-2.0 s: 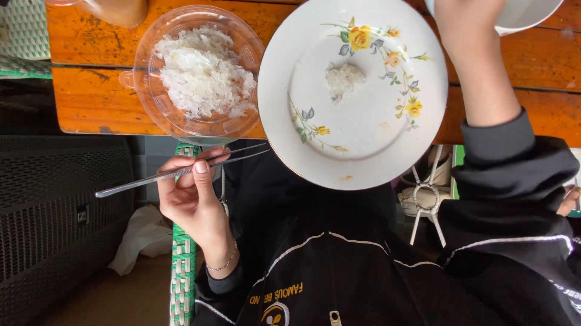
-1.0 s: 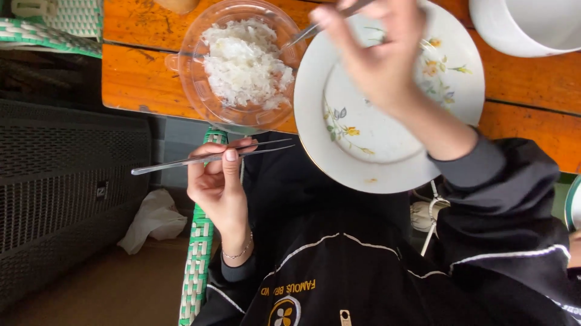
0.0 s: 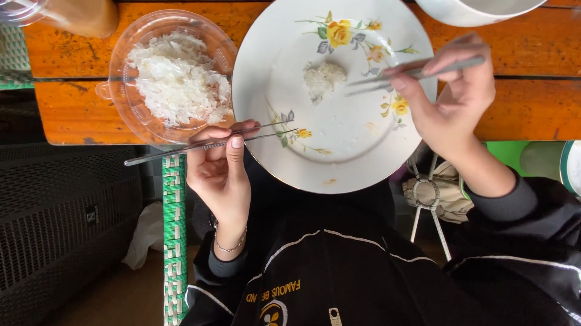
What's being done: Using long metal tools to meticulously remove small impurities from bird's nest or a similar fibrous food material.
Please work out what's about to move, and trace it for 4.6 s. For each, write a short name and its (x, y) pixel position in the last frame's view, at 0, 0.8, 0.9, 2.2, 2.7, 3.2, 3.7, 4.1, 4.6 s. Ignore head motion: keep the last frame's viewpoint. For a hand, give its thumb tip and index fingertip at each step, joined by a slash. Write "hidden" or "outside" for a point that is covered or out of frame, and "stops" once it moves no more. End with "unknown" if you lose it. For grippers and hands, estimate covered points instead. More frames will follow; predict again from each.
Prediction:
long metal tweezers: (212, 144) (268, 136) (269, 137) (234, 145) (230, 147) (228, 149) (268, 153) (281, 154) (285, 157)
shorter pointed metal tweezers: (415, 75) (385, 117) (384, 118) (415, 137) (407, 156) (396, 152) (406, 155) (410, 152) (401, 156)
left hand: (234, 137)/(229, 137) (278, 135)/(275, 137) (280, 136)/(278, 137) (258, 138)/(252, 144) (255, 140)/(248, 147) (253, 143)/(247, 149) (294, 153)/(289, 152) (305, 156)/(302, 154) (308, 158)/(308, 157)
right hand: (397, 75)/(427, 74) (372, 125)/(387, 121) (370, 126)/(384, 122) (404, 142)/(423, 140) (392, 163)/(409, 161) (382, 163)/(399, 159) (391, 163)/(407, 158) (403, 158)/(408, 156) (392, 165)/(402, 159)

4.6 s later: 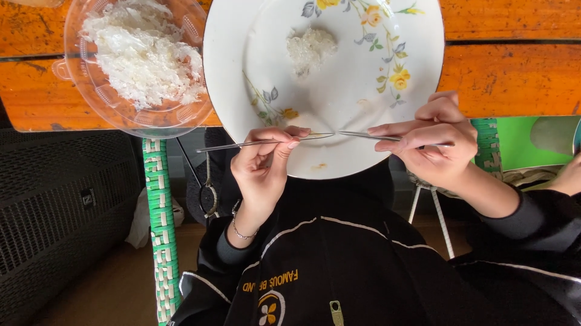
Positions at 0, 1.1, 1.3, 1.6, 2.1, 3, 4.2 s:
long metal tweezers: (265, 142) (61, 164) (53, 149) (61, 150) (232, 121) (260, 115) (214, 125)
shorter pointed metal tweezers: (396, 139) (245, 73) (172, 50) (207, 24) (438, 80) (406, 111) (390, 111)
left hand: (291, 142)/(290, 142) (110, 135)/(104, 144) (82, 131)/(83, 136) (87, 130)/(85, 134) (262, 120)/(258, 120) (288, 112)/(285, 115) (245, 119)/(240, 129)
right hand: (385, 148)/(396, 142) (222, 73)/(243, 86) (152, 54)/(178, 56) (193, 30)/(218, 29) (417, 79)/(462, 76) (392, 112)/(413, 113) (376, 107)/(395, 113)

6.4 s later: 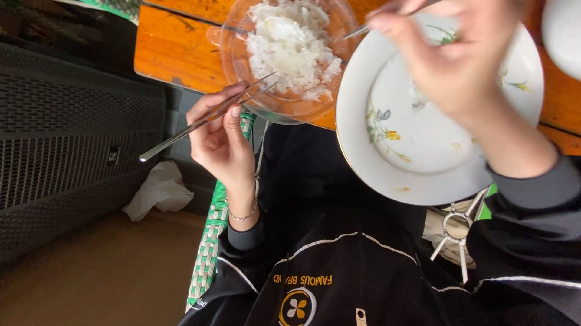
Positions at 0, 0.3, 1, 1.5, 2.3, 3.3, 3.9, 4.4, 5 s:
long metal tweezers: (211, 116) (207, 118) (218, 115) (214, 117) (212, 117) (259, 113) (258, 117) (227, 123) (228, 125)
shorter pointed metal tweezers: (390, 18) (371, 23) (346, 72) (343, 70) (346, 37) (464, 128) (479, 123) (383, 29) (395, 29)
left hand: (231, 106)/(223, 98) (229, 109)/(220, 100) (242, 109)/(233, 108) (238, 108)/(230, 108) (231, 110)/(223, 108) (282, 109)/(270, 107) (279, 112)/(268, 109) (244, 117)/(233, 116) (241, 118)/(231, 119)
right hand: (375, 8)/(408, 24) (345, 26)/(390, 32) (319, 77)/(347, 75) (322, 66)/(346, 71) (344, 34)/(364, 21) (455, 121)/(475, 135) (465, 117)/(487, 130) (368, 26)/(384, 30) (376, 23)/(403, 1)

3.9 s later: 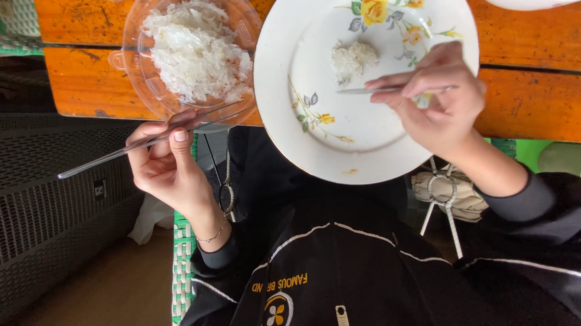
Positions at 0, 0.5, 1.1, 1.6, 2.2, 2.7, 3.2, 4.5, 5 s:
long metal tweezers: (153, 140) (127, 154) (132, 154) (135, 157) (140, 154) (140, 156) (163, 145) (200, 137) (201, 136)
shorter pointed metal tweezers: (397, 89) (240, 21) (259, 15) (269, 3) (247, 22) (287, 18) hidden (395, 139) (397, 135)
left hand: (176, 130)/(165, 129) (144, 143)/(134, 144) (144, 144)/(135, 147) (143, 150)/(136, 151) (153, 148)/(146, 147) (151, 151)/(142, 151) (183, 136)/(173, 136) (222, 130)/(212, 131) (224, 129)/(213, 130)
right hand: (384, 85)/(404, 96) (224, 21)/(241, 21) (240, 13)/outside outside (238, 28)/(242, 16) (287, 8)/(286, 3) unknown

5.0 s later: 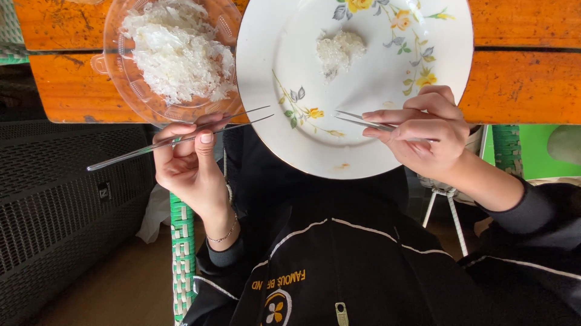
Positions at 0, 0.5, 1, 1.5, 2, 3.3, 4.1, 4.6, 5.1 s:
long metal tweezers: (181, 139) (180, 139) (180, 141) (183, 141) (183, 141) (185, 141) (275, 141) stops
shorter pointed metal tweezers: (387, 127) (384, 134) (403, 130) (403, 148) (396, 154) (397, 152) (400, 157) stops
left hand: (204, 130)/(194, 132) (203, 131)/(193, 133) (203, 132)/(193, 133) (205, 133)/(196, 134) (206, 133)/(195, 134) (209, 132)/(199, 135) (297, 144)/(298, 144) (298, 141)/(301, 142) (300, 140)/(299, 140)
right hand: (367, 133)/(396, 132) (368, 142)/(393, 141) (383, 133)/(412, 137) (385, 152)/(412, 150) (380, 161)/(404, 160) (378, 157)/(403, 155) (383, 161)/(406, 163) stops

